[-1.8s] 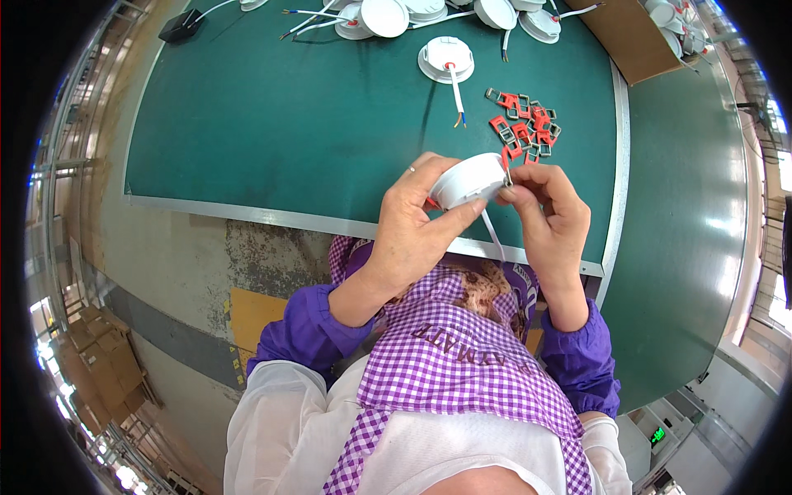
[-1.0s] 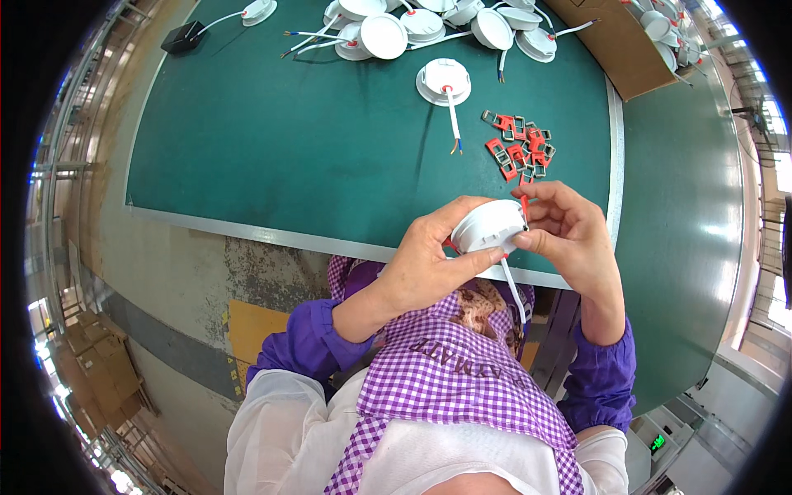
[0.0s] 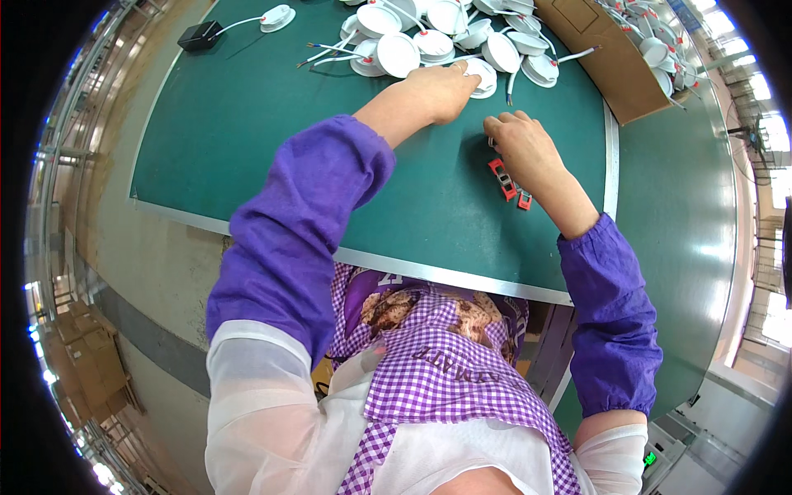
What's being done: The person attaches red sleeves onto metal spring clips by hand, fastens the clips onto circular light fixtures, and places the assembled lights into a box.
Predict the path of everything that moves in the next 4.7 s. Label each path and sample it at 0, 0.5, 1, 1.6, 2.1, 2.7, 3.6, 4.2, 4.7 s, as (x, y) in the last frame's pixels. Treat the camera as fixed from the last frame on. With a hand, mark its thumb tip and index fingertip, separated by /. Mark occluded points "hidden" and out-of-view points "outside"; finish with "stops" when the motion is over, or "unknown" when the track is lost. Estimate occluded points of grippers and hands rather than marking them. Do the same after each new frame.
white round light with cable: (478, 78) (468, 88) (463, 150) (464, 180) (480, 187) (488, 244) (416, 207) (450, 215) (449, 204)
red-sleeved spring clip: (493, 142) (507, 146) (529, 168) (507, 170) (515, 183) (524, 232) (381, 198) (402, 211) (419, 222)
red-sleeved spring clip: hidden hidden hidden hidden hidden (498, 170) (495, 173) (487, 194) (483, 200)
left hand: (445, 92)/(473, 70) (461, 78)/(486, 63) (464, 177)/(463, 127) (472, 191)/(462, 158) (489, 203)/(479, 180) (496, 268)/(496, 239) (409, 199)/(403, 173) (459, 219)/(445, 205) (461, 216)/(445, 203)
right hand: (501, 142)/(496, 132) (509, 143)/(509, 137) (532, 162)/(528, 161) (518, 178)/(514, 170) (512, 200)/(517, 191) (509, 262)/(523, 212) (497, 178)/(507, 171) (491, 204)/(497, 199) (492, 220)/(495, 206)

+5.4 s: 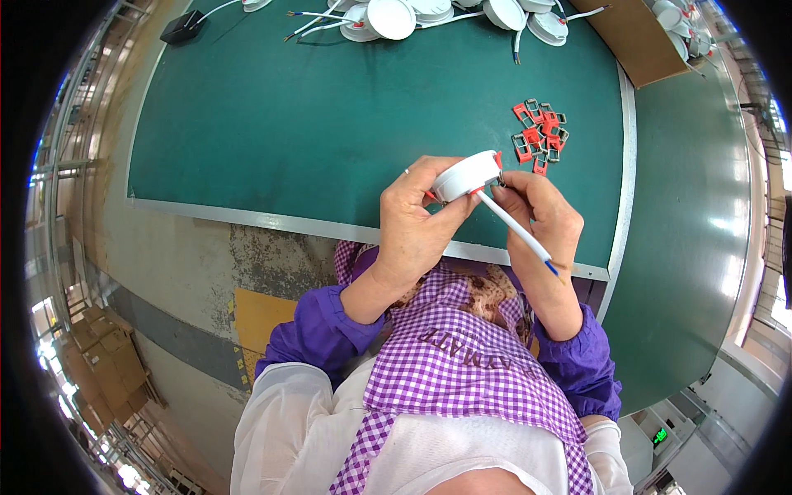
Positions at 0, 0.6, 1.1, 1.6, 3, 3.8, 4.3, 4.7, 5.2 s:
white round light with cable: (467, 176) (477, 213) (673, 1) hidden hidden hidden hidden hidden hidden
white round light with cable: (390, 16) (390, 16) (390, 16) (402, 37) (497, 159) (500, 172) (497, 180) (501, 181) (469, 174)
white round light with cable: (356, 24) (356, 24) (356, 24) (349, 40) (415, 104) stops
red-sleeved spring clip: (431, 196) (431, 223) hidden hidden hidden hidden hidden hidden hidden
red-sleeved spring clip: (499, 168) (523, 205) hidden hidden hidden hidden hidden hidden hidden
red-sleeved spring clip: hidden (528, 147) (528, 147) (526, 149) (535, 159) (538, 162) (542, 178) hidden hidden
left hand: (478, 193)/(469, 169) (482, 237)/(476, 196) (412, 86)/(433, 32) (386, 51)/(409, 32) (500, 169)/(493, 145) (507, 191)/(502, 159) (499, 205)/(499, 170) (497, 207)/(495, 160) (472, 192)/(461, 156)
right hand: (504, 188)/(508, 179) (515, 222)/(523, 170) (687, 32)/(677, 22) (537, 156)/(533, 141) (533, 177)/(537, 168) (527, 184)/(543, 147) (517, 204)/(546, 154) (524, 192)/(528, 167) (543, 160)/(553, 153)

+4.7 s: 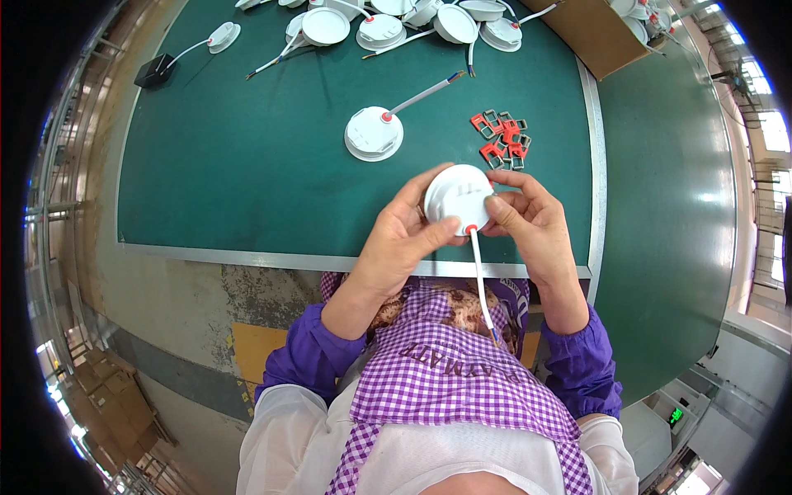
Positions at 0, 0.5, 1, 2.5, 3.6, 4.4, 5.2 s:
white round light with cable: (459, 199) (426, 197) (420, 209) (448, 224) hidden hidden hidden
white round light with cable: (372, 134) (372, 134) (372, 134) (372, 134) (385, 154) (427, 202) (445, 213)
red-sleeved spring clip: (491, 155) (491, 155) (485, 161) (489, 209) hidden hidden hidden
red-sleeved spring clip: hidden hidden hidden (499, 167) (506, 173) (504, 194) (493, 196)
left hand: (460, 224)/(455, 178) (434, 213)/(422, 178) (429, 203)/(426, 189) (461, 244)/(466, 206) (397, 137)/(396, 124) (417, 195)/(413, 175) (460, 222)/(446, 194)
right hand: (486, 205)/(490, 179) (505, 170)/(515, 161) (489, 173)/(499, 164) (480, 232)/(489, 179) (507, 182)/(512, 171) (502, 201)/(510, 198) (507, 205)/(511, 196)

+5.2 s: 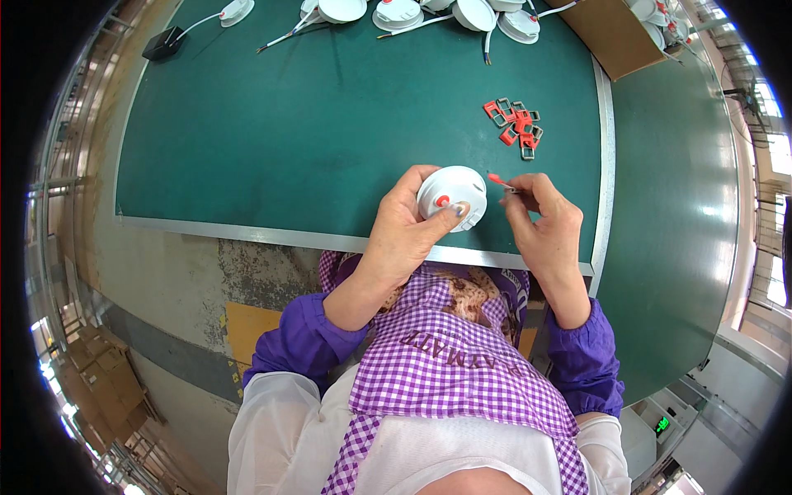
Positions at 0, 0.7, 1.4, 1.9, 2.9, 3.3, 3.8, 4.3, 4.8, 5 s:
white round light with cable: (452, 198) (460, 198) (457, 197) (459, 199) (461, 231) (417, 175) (414, 177) (451, 188) stops
red-sleeved spring clip: (501, 183) (489, 185) (483, 187) (490, 187) (496, 215) (451, 199) (445, 206) hidden hidden hidden
red-sleeved spring clip: (527, 146) (527, 146) (527, 146) (527, 146) (527, 146) (527, 146) (532, 149) (494, 175) (483, 180) (483, 181)
left hand: (466, 207)/(454, 179) (473, 211)/(460, 182) (472, 209)/(459, 179) (468, 212)/(467, 184) (473, 252)/(477, 214) (424, 194)/(410, 156) (419, 178)/(416, 150) (456, 205)/(449, 177) (465, 204)/(456, 181) (469, 205)/(462, 179)
right hand: (514, 194)/(519, 185) (489, 207)/(493, 199) (492, 210)/(497, 193) (490, 209)/(496, 198) (490, 236)/(499, 200) (529, 173)/(533, 153) (539, 162)/(544, 159) (512, 180)/(513, 173) (495, 201)/(494, 187) (495, 201)/(493, 186)

